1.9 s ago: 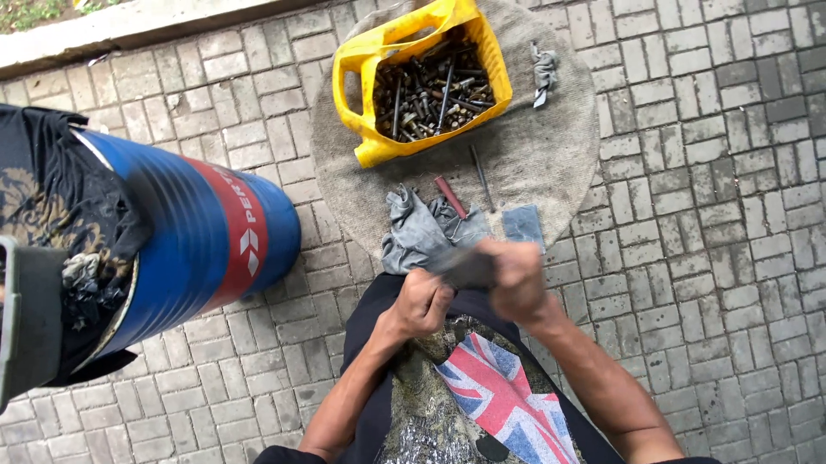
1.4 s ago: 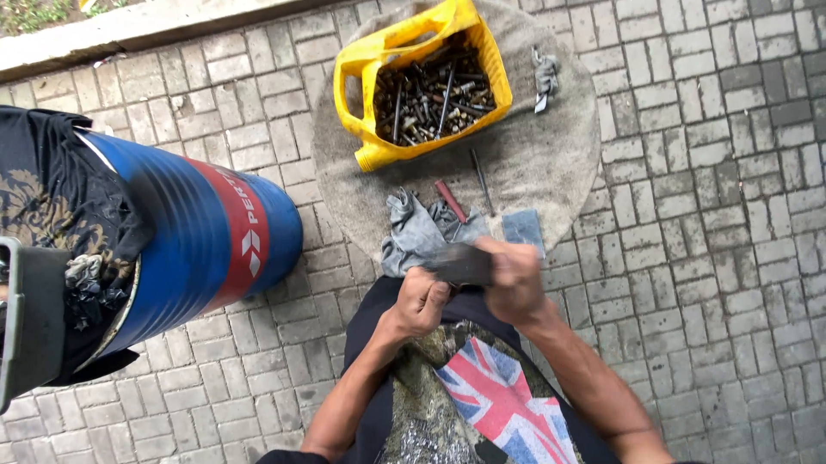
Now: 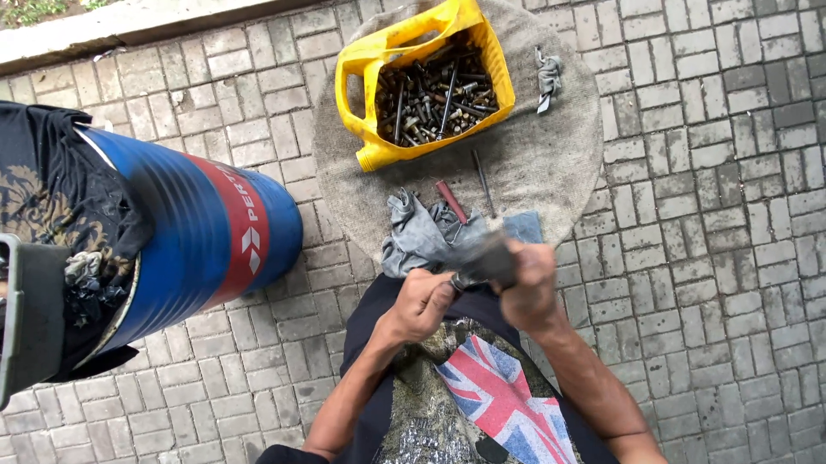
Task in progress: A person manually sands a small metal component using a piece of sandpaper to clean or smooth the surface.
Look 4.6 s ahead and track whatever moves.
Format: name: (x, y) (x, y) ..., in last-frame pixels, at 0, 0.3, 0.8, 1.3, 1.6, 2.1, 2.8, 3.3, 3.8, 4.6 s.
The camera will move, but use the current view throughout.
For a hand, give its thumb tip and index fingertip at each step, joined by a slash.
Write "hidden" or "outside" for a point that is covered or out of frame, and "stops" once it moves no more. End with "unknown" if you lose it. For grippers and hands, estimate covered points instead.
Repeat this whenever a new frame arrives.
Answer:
dark wooden wire brush: (488, 262) (483, 243) (484, 257) (505, 242) (482, 251) (481, 256) (502, 252) (503, 255) (491, 256) (472, 265)
small metal bolt: (457, 281) (449, 278) (456, 282) (452, 277) (451, 273) (452, 278) (447, 273) (444, 276) (440, 270) (437, 272)
left hand: (448, 283)/(447, 310) (438, 286)/(434, 309) (448, 290)/(436, 303) (445, 286)/(438, 295) (445, 283)/(438, 293) (442, 286)/(436, 300) (435, 278)/(433, 294) (423, 271)/(427, 300) (421, 262)/(428, 293) (419, 255)/(430, 294)
right hand: (518, 242)/(493, 286) (510, 234)/(497, 281) (518, 227)/(497, 271) (520, 219)/(509, 261) (506, 234)/(497, 262) (504, 238)/(495, 269) (529, 235)/(506, 265) (528, 239)/(513, 269) (517, 246)/(500, 273) (499, 251)/(488, 278)

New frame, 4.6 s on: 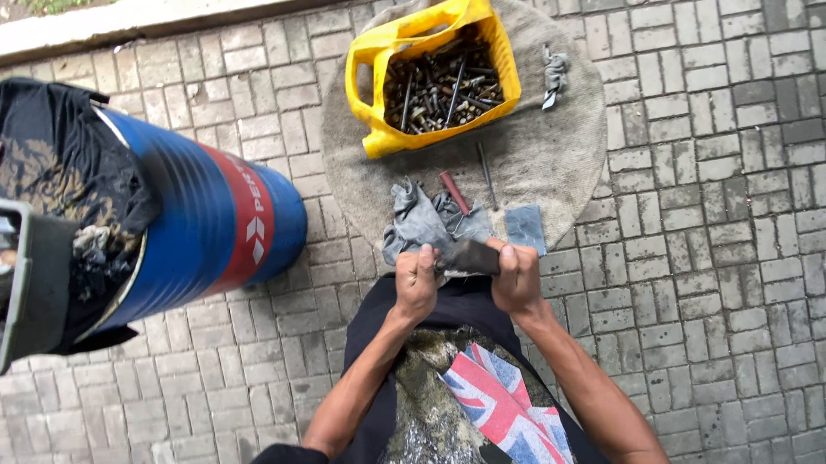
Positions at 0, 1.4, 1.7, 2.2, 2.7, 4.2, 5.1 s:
dark wooden wire brush: (474, 256) (437, 259) (473, 245) (486, 240) (480, 235) (478, 251) (486, 248)
small metal bolt: (439, 263) hidden (426, 261) (431, 254) (434, 257) (432, 246) (428, 247)
left hand: (423, 244)/(431, 284) (421, 242)/(431, 287) (405, 239)/(425, 280) (407, 233)/(429, 275) (415, 232)/(421, 272) (420, 226)/(435, 257) (411, 230)/(423, 268)
right hand: (501, 244)/(490, 271) (461, 242)/(446, 267) (497, 241)/(469, 278) (513, 234)/(482, 269) (515, 227)/(481, 265) (514, 244)/(503, 278) (520, 245)/(510, 274)

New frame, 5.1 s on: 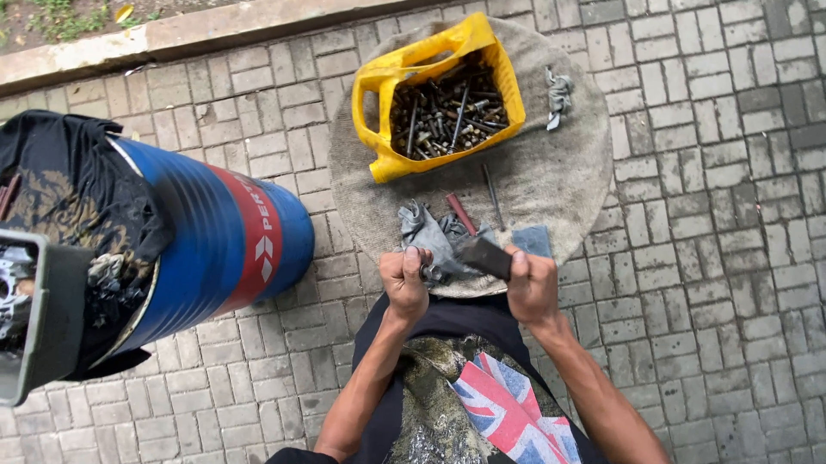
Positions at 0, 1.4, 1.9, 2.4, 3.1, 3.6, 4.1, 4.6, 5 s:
dark wooden wire brush: (485, 256) (455, 265) (458, 265) (440, 269) (414, 253) (446, 241) (513, 199) (503, 220) (507, 215)
small metal bolt: (427, 259) (412, 262) (422, 264) hidden hidden hidden (436, 247) (452, 244) (457, 259)
left hand: (409, 243)/(424, 280) (390, 245)/(406, 280) (407, 239)/(419, 276) (394, 230)/(409, 269) (412, 228)/(413, 269) (427, 228)/(428, 272) (423, 227)/(435, 266) (438, 242)/(452, 243) (448, 259)/(461, 264)
right hand: (519, 253)/(510, 282) (489, 249)/(481, 282) (488, 250)/(480, 282) (477, 247)/(472, 279) (450, 238)/(442, 259) (483, 226)/(458, 259) (492, 213)/(474, 230) (462, 240)/(462, 236) (465, 239)/(465, 243)

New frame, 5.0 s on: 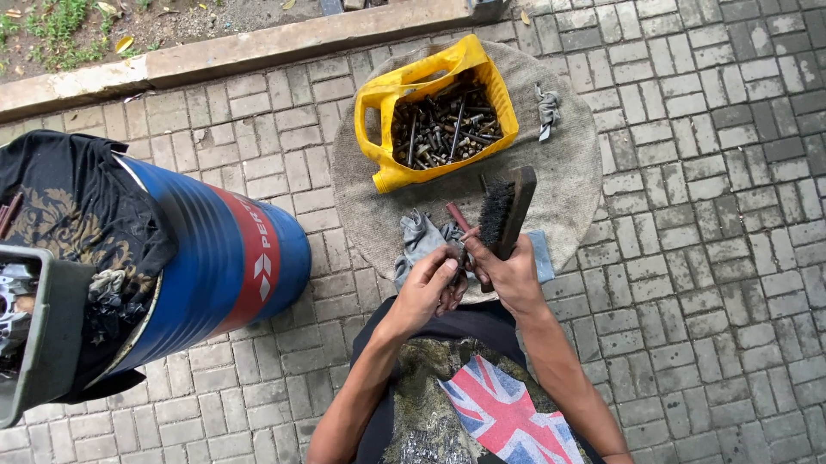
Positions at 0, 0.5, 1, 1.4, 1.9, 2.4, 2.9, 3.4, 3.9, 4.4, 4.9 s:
dark wooden wire brush: (508, 217) (511, 244) (519, 222) (510, 215) (509, 243) (483, 269) (502, 261) (493, 253) (498, 253) (489, 258) (477, 261)
small metal bolt: (461, 259) (451, 256) (461, 270) (457, 261) (450, 258) (448, 266) (440, 257) (447, 250) (451, 256) (450, 264) (451, 269)
left hand: (452, 260)/(464, 265) (457, 265)/(451, 256) (462, 283)/(456, 266) (447, 273)/(459, 288) (441, 268)/(457, 286) (441, 269)/(459, 276) (435, 272)/(442, 266) (445, 270)/(447, 265) (444, 270)/(451, 266) (446, 276)/(449, 266) (453, 276)/(454, 271)
right hand: (469, 239)/(468, 244) (499, 261)/(487, 265) (472, 250)/(479, 234) (470, 242)/(476, 237) (479, 266)/(477, 257) (503, 272)/(506, 293) (512, 267)/(514, 293) (502, 262)/(500, 282) (512, 259)/(505, 286) (497, 262)/(500, 290) (480, 260)/(494, 285)

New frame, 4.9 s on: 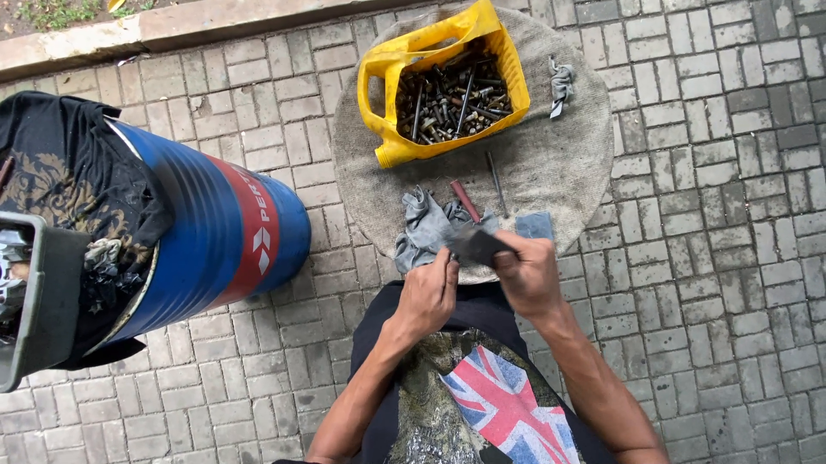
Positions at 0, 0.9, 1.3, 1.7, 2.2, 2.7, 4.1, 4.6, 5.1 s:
dark wooden wire brush: (483, 247) (507, 241) (494, 235) (483, 233) (481, 236) (470, 236) (501, 193) (457, 251) (478, 244)
small metal bolt: (454, 254) (453, 241) (450, 238) (440, 239) (442, 234) (431, 228) (453, 246) (445, 246) (436, 247)
left hand: (456, 262)/(457, 256) (444, 253)/(458, 269) (444, 256)/(459, 263) (440, 259)/(452, 255) (429, 249)/(438, 239) (429, 242)/(444, 272) (444, 257)/(453, 270) (437, 252)/(444, 262) (437, 250)/(443, 256)
right hand: (487, 248)/(498, 272) (521, 241)/(517, 275) (506, 241)/(519, 273) (494, 243)/(511, 266) (492, 240)/(507, 266) (480, 241)/(504, 264) (456, 226)/(487, 233) (465, 255)/(484, 271) (484, 246)/(495, 271)

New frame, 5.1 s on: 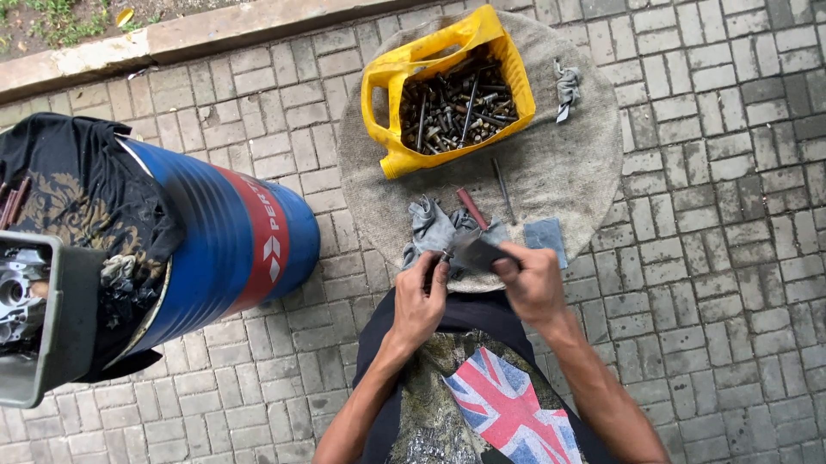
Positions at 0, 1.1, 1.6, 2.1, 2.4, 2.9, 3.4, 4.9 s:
dark wooden wire brush: (484, 255) (472, 253) (497, 251) (513, 242) (507, 253) (507, 257) (490, 260) (484, 249)
small metal bolt: (443, 259) hidden (455, 249) (465, 249) (469, 257) (478, 266) (461, 266) (460, 257)
left hand: (444, 262)/(450, 267) (458, 257)/(468, 268) (453, 251)/(464, 258) (467, 253)/(476, 257) (468, 262)/(478, 261) (476, 270)/(488, 276) (459, 271)/(474, 274) (469, 259)/(479, 265)
right hand: (489, 258)/(503, 281) (473, 260)/(500, 279) (501, 254)/(513, 280) (522, 247)/(536, 274) (517, 256)/(540, 281) (516, 266)/(532, 287) (493, 266)/(522, 286) (486, 246)/(504, 272)

